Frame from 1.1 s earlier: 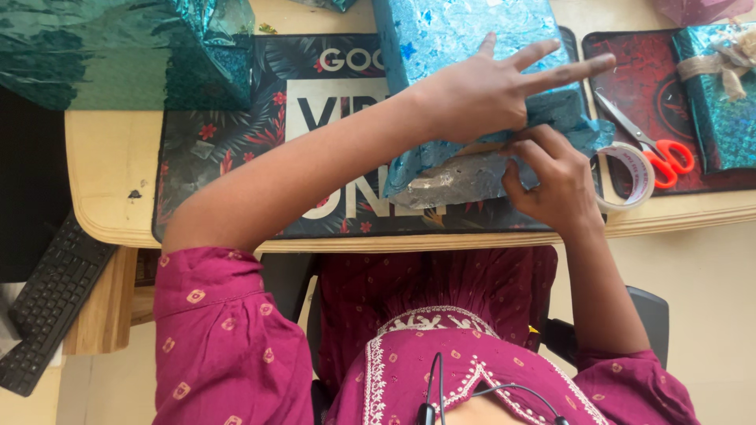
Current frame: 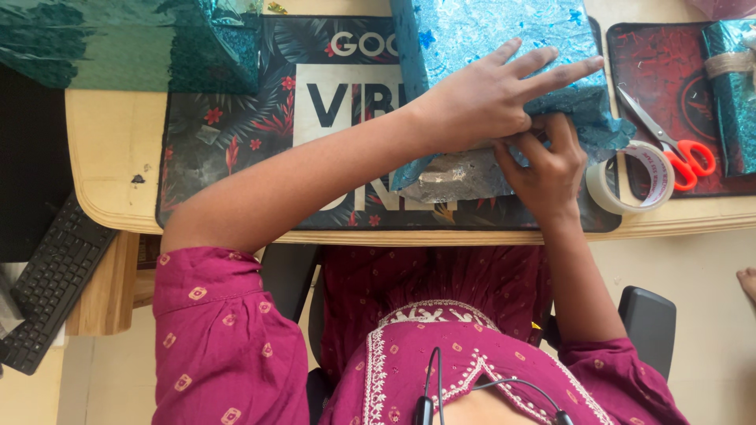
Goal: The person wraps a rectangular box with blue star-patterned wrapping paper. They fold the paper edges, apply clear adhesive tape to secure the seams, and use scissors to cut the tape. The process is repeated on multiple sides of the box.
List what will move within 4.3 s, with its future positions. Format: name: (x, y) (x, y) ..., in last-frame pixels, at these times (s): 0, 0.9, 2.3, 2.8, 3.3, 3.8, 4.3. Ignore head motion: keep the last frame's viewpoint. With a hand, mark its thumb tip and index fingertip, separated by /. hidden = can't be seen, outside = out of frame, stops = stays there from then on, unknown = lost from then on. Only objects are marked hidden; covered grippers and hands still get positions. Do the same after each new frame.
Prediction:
blue star-patterned wrapping paper around a box: (499, 65) (502, 53) (490, 48) (494, 30) (483, 33) (491, 37) (491, 43)
left hand: (516, 116)/(523, 106) (528, 109)/(617, 105) (451, 194)/(441, 172) (444, 138)/(450, 90) (466, 116)/(441, 68) (470, 106)/(443, 68) (469, 109)/(442, 75)
right hand: (500, 141)/(510, 136) (502, 122)/(550, 96) (433, 145)/(453, 125) (463, 127)/(471, 117) (476, 116)/(506, 106) (421, 174)/(475, 145) (452, 178)/(454, 157)

